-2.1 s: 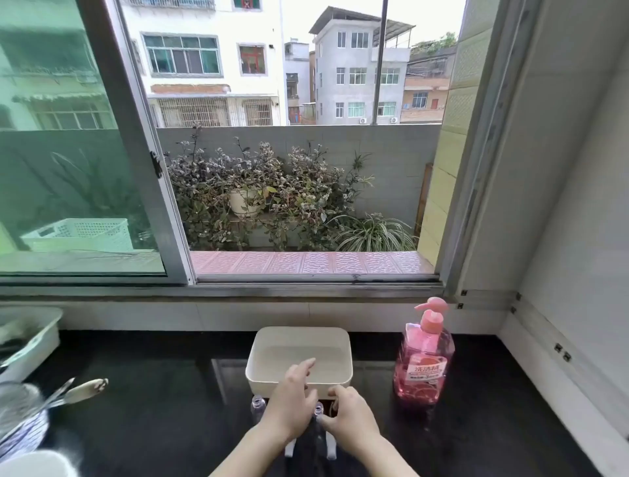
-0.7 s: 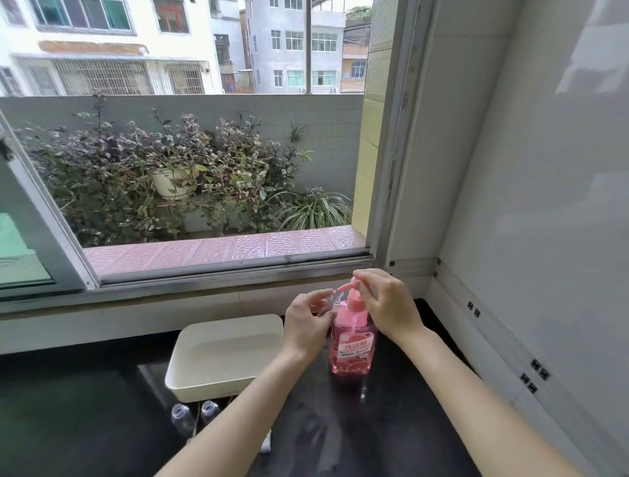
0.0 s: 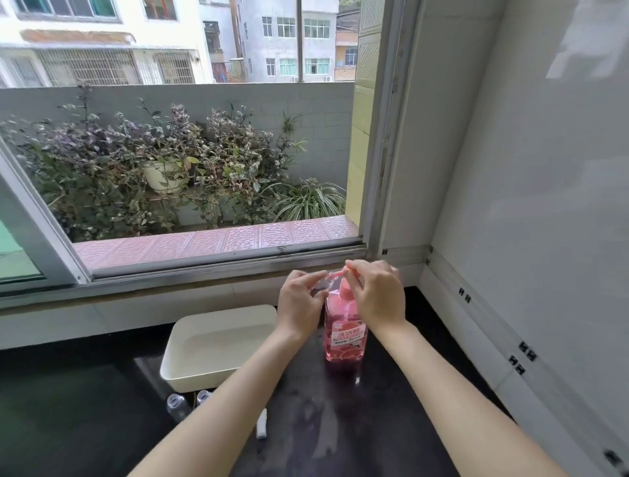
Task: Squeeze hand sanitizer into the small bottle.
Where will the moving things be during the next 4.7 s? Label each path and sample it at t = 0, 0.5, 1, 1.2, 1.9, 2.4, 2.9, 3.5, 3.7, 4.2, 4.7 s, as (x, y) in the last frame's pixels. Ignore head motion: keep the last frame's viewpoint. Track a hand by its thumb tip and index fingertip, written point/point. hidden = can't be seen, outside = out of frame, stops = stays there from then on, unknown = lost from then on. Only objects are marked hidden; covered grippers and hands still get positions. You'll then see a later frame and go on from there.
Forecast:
small clear bottle: (320, 284) (320, 294) (320, 284) (322, 290) (320, 288) (320, 288) (320, 285) (323, 285) (312, 295) (264, 347) (250, 384)
white spray cap with tube: (261, 424) (261, 424) (261, 424) (261, 424) (261, 424) (261, 424) (261, 424) (261, 424) (261, 424) (261, 424) (279, 382)
left hand: (330, 289)/(325, 268) (329, 293)/(323, 275) (325, 286)/(323, 267) (328, 293)/(323, 275) (328, 292)/(324, 274) (326, 288)/(325, 271) (326, 287)/(323, 269) (330, 292)/(321, 276) (319, 300)/(309, 288) (269, 351)/(262, 340) (254, 384)/(251, 377)
right hand: (346, 269)/(348, 263) (344, 294)/(343, 279) (342, 274)/(344, 272) (341, 284)/(344, 273) (340, 282)/(342, 276) (341, 282)/(344, 272) (342, 272)/(342, 269) (342, 275)/(345, 255) (328, 299)/(324, 285) (268, 419)/(250, 412) (279, 391)/(274, 385)

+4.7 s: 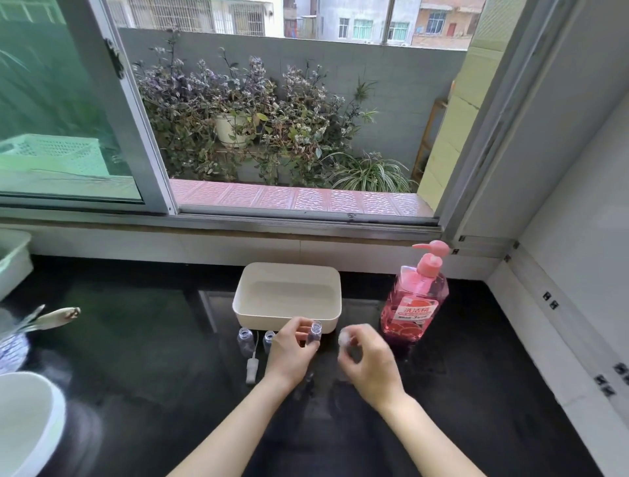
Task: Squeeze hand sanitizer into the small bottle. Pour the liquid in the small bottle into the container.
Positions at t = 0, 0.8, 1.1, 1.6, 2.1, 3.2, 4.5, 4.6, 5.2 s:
small clear bottle: (313, 335) (327, 361) (327, 368) (327, 371) (325, 372) (324, 376) (324, 283) stops
white spray cap with tube: (344, 339) (341, 345) (338, 353) (341, 357) (337, 357) (336, 360) (327, 268) (323, 269) (322, 273)
left hand: (319, 336)/(317, 329) (331, 366)/(334, 355) (332, 373)/(335, 360) (332, 379)/(336, 365) (332, 380)/(337, 366) (334, 380)/(336, 366) (299, 325)/(297, 305) (292, 324)/(289, 303) (285, 338)/(278, 311)
right hand: (344, 347)/(341, 341) (337, 344)/(339, 347) (335, 357)/(336, 351) (327, 361)/(346, 355) (326, 364)/(333, 347) (334, 369)/(334, 363) (329, 266)/(329, 271) (327, 270)/(326, 275) (319, 276)/(327, 262)

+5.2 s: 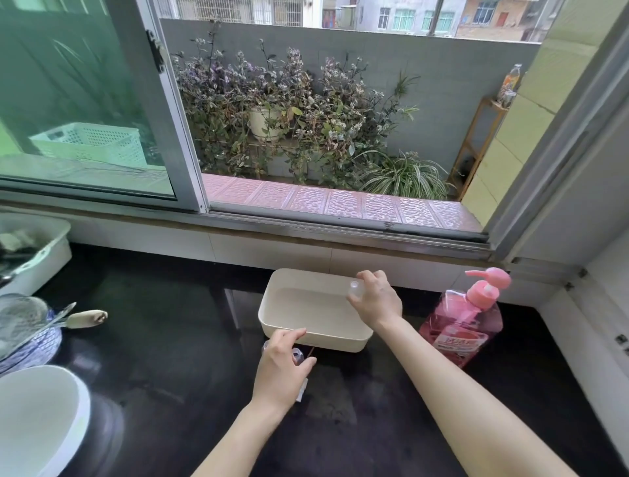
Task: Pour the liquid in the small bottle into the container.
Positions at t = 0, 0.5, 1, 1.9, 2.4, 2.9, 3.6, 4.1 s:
small clear bottle: (296, 356) (301, 345) (362, 318) (452, 283) (457, 280) (458, 280) (453, 283) (452, 286)
left hand: (312, 358)/(306, 327) (307, 349)/(304, 326) (376, 327)/(368, 313) (467, 295)/(453, 268) (468, 290)/(460, 265) (470, 290)/(461, 263) (466, 296)/(450, 269) (466, 297)/(450, 271)
right hand: (352, 291)/(360, 276) (327, 348)/(325, 327) (370, 337)/(366, 313) (487, 297)/(488, 277) (495, 291)/(490, 271) (494, 289)/(490, 266) (488, 299)/(487, 273) (489, 295)/(487, 269)

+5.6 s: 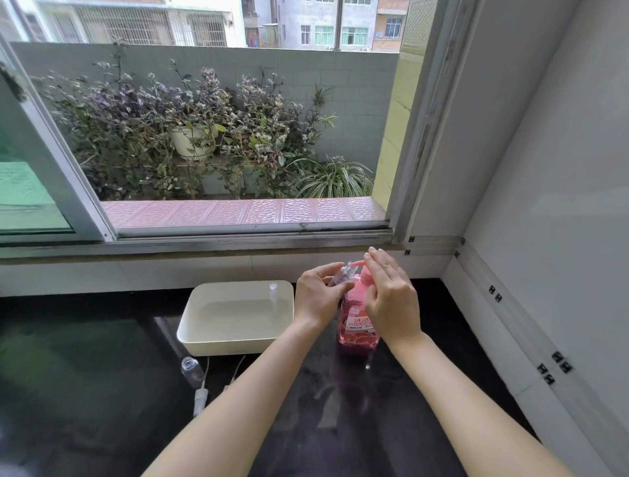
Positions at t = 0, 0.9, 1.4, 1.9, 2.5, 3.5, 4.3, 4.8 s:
small clear bottle: (342, 275) (342, 275) (342, 279) (344, 274) (343, 272) (332, 283) (240, 352) (239, 370)
white spray cap with tube: (227, 388) (227, 388) (227, 388) hidden hidden hidden hidden (240, 408)
left hand: (356, 283)/(345, 265) (356, 282)/(346, 264) (355, 284)/(346, 266) (358, 279)/(348, 261) (356, 278)/(345, 261) (341, 288)/(330, 275) (249, 356)/(241, 341) (248, 378)/(241, 363)
right hand: (371, 276)/(368, 259) (371, 279)/(367, 256) (367, 278)/(366, 260) (372, 279)/(369, 254) (369, 275)/(369, 252) (359, 291)/(351, 253) (243, 414)/(222, 390) (252, 417)/(245, 409)

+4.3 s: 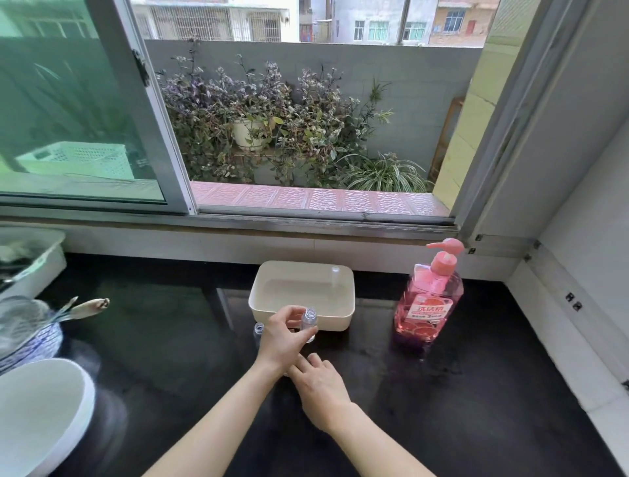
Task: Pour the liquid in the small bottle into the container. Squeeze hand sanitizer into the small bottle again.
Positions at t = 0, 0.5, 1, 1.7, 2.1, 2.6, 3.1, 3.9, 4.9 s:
small clear bottle: (309, 323) (305, 340) (320, 356) (320, 357) (321, 358) (318, 356) (317, 356) (313, 347) (320, 279)
white spray cap with tube: hidden (312, 371) (349, 321) (334, 339) (332, 338) (329, 342) (327, 343) (320, 330) (322, 267)
left hand: (317, 328)/(310, 314) (313, 348)/(308, 334) (328, 364)/(326, 348) (330, 363)/(328, 344) (332, 364)/(331, 344) (331, 364)/(328, 345) (331, 361)/(330, 346) (325, 343)/(320, 349) (322, 285)/(323, 278)
right hand: (305, 380)/(288, 357) (315, 384)/(310, 375) (341, 328)/(345, 317) (330, 347)/(329, 337) (325, 339)/(344, 347) (325, 346)/(328, 343) (321, 354)/(328, 341) (311, 330)/(327, 351) (337, 350)/(334, 346)

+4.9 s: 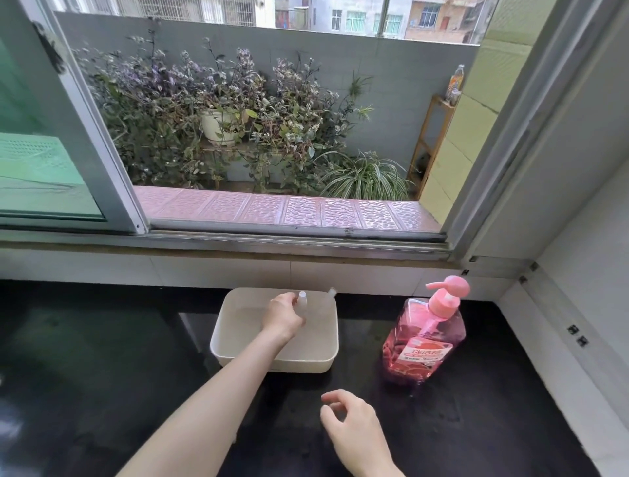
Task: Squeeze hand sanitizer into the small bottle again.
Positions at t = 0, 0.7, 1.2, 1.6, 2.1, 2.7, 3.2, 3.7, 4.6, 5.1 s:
small clear bottle: (327, 301) (327, 301) (327, 301) (323, 305) (318, 310) stops
small clear bottle: (226, 392) (226, 392) (229, 363) (240, 359) (235, 359) (297, 332) (407, 301) (405, 304) (413, 298) (415, 303)
white spray cap with tube: (332, 292) (332, 292) (332, 292) (326, 296) (319, 300) stops
left hand: (302, 318)/(303, 309) (233, 402)/(223, 360) (239, 377)/(236, 359) (248, 370)/(243, 348) (243, 369)/(239, 347) (306, 344)/(302, 321) (425, 313)/(413, 288) (425, 312)/(409, 290) (434, 304)/(425, 276) (431, 305)/(424, 282)
right hand: (321, 411)/(316, 403) (295, 405)/(287, 399) (328, 331)/(325, 327) (329, 290)/(328, 283) (317, 296)/(316, 288) (357, 281)/(342, 261) (448, 302)/(448, 276) (449, 303)/(451, 280) (456, 301)/(448, 279) (439, 309)/(437, 289)

